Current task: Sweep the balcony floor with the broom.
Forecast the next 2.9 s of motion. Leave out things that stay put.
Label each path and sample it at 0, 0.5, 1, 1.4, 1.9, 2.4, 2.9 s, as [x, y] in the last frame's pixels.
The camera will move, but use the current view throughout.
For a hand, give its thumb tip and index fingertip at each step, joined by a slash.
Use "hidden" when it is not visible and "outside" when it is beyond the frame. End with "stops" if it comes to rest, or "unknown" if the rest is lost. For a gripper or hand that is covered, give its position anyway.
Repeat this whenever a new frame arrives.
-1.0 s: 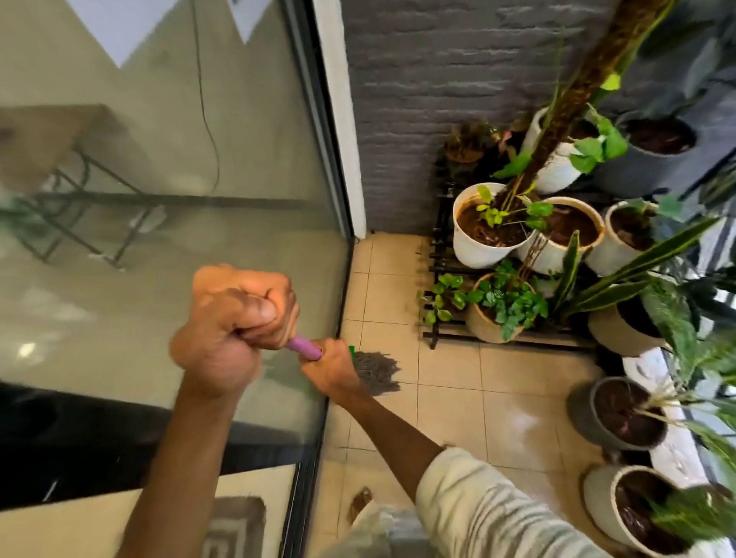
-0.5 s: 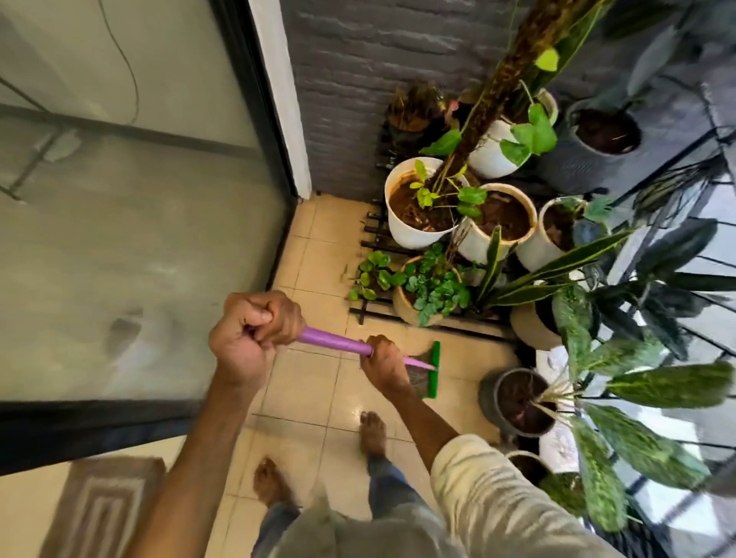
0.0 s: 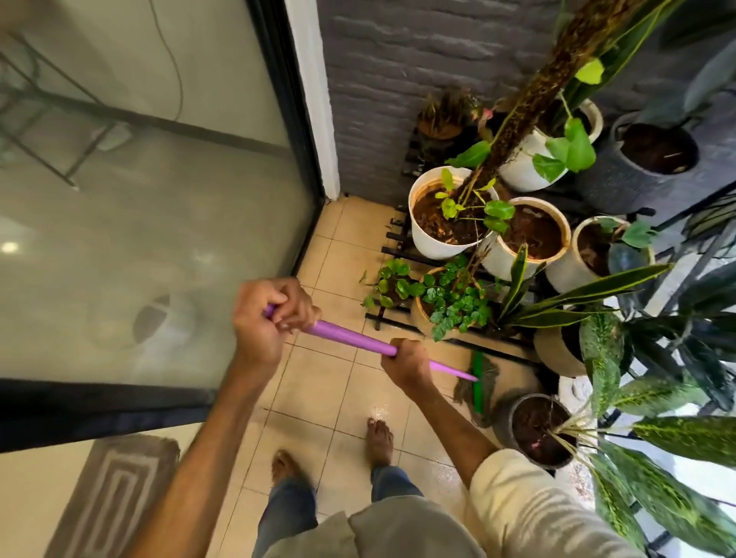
purple-handled mop with green head: [403, 353] [181, 308] [160, 193] [219, 85] [279, 30] outside [325, 19]
left hand: [286, 291]/[282, 321] [117, 229]/[75, 245] outside/[12, 15] outside outside outside outside
right hand: [394, 347]/[394, 357] [211, 310]/[204, 312] [213, 222]/[234, 220] [263, 134]/[274, 125] [303, 96]/[309, 91] [327, 69]/[331, 64] [327, 3]/[329, 9]

